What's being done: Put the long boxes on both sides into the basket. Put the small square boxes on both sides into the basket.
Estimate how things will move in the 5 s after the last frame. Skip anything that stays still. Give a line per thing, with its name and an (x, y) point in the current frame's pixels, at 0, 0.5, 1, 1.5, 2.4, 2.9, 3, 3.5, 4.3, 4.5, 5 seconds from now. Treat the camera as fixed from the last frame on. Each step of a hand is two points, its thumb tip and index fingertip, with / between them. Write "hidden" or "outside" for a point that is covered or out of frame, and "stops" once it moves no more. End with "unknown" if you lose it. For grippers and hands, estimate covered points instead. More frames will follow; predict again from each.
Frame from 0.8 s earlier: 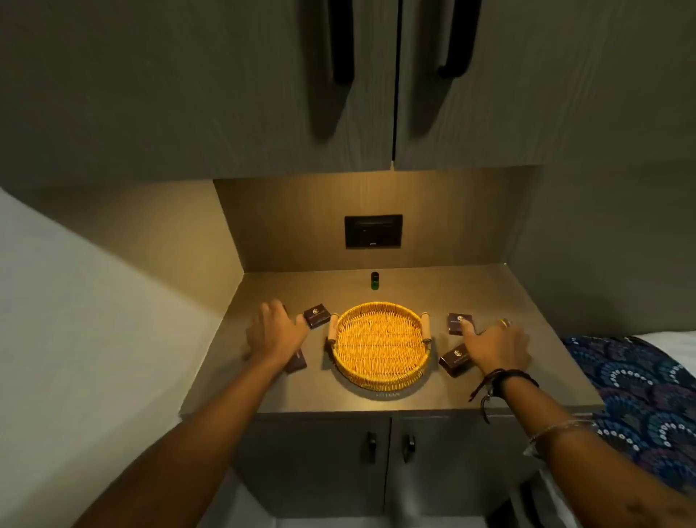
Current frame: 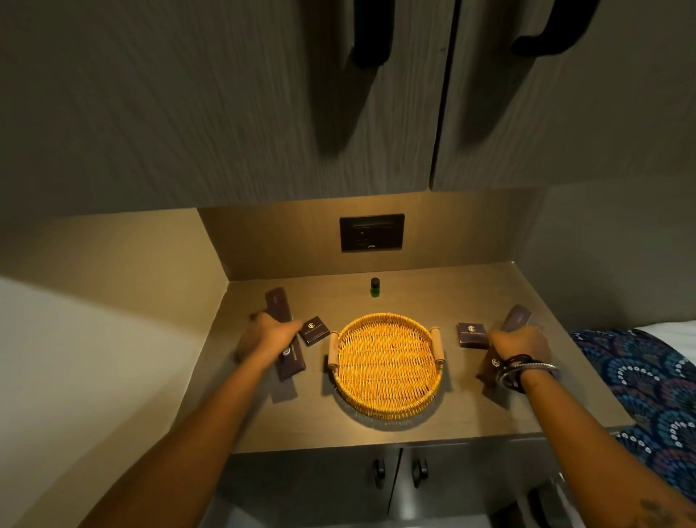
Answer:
long brown box: (285, 333) (366, 323) (354, 343) stops
long brown box: (503, 343) (417, 304) (408, 337) stops
small square brown box: (314, 330) (314, 330) (314, 330) (314, 330) (314, 330) (314, 330) (314, 330) (315, 327) (375, 307) (383, 321) (387, 340)
small square brown box: (472, 334) (472, 334) (472, 334) (472, 334) (472, 334) (472, 334) (472, 334) (469, 328) (389, 369) stops
left hand: (301, 321)/(284, 328) (380, 323)/(354, 312) (361, 342)/(352, 330) (360, 346)/(353, 327) (371, 337)/(357, 332) (313, 339)/(298, 309) (314, 342)/(295, 312) (314, 339)/(303, 323) (372, 323)/(363, 299) (380, 334)/(372, 307) (384, 352)/(375, 326)
right hand: (487, 333)/(499, 346) (402, 300)/(414, 311) (401, 337)/(409, 344) (403, 340)/(410, 346) (401, 330)/(416, 326) (474, 353)/(478, 332) (475, 353)/(478, 334) (464, 342)/(474, 325) (390, 388)/(394, 354) (391, 386)/(395, 345) (422, 338)/(433, 323)

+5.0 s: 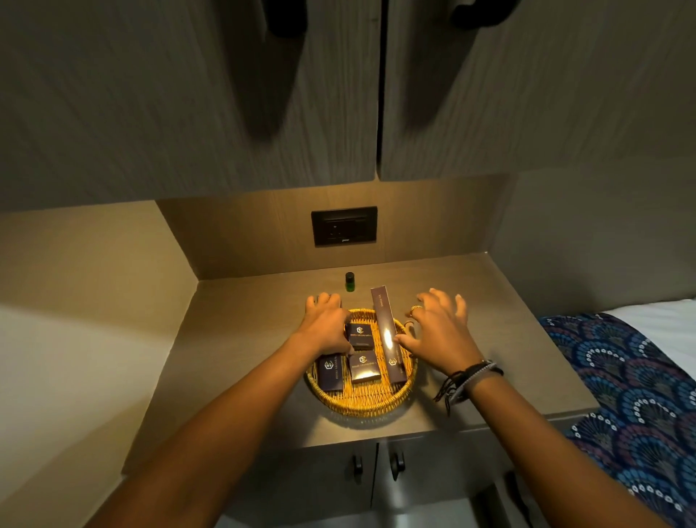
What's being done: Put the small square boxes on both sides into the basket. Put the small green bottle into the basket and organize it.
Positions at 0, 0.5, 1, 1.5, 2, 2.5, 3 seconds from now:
small green bottle: (350, 282) (350, 282) (347, 278) (336, 279) (347, 314) stops
round wicker basket: (360, 361) (360, 361) (360, 361) (360, 361) (360, 361) (360, 361) (358, 346)
left hand: (358, 348)/(349, 321) (343, 306)/(338, 289) (295, 299)/(291, 286) (303, 302)/(297, 290) (309, 319)/(302, 309) (313, 333)/(297, 341) (310, 325)/(303, 342)
right hand: (395, 332)/(406, 316) (361, 289)/(364, 272) (349, 289)/(348, 276) (341, 295)/(341, 288) (349, 318)/(356, 315) (394, 311)/(406, 312) (402, 320)/(407, 332)

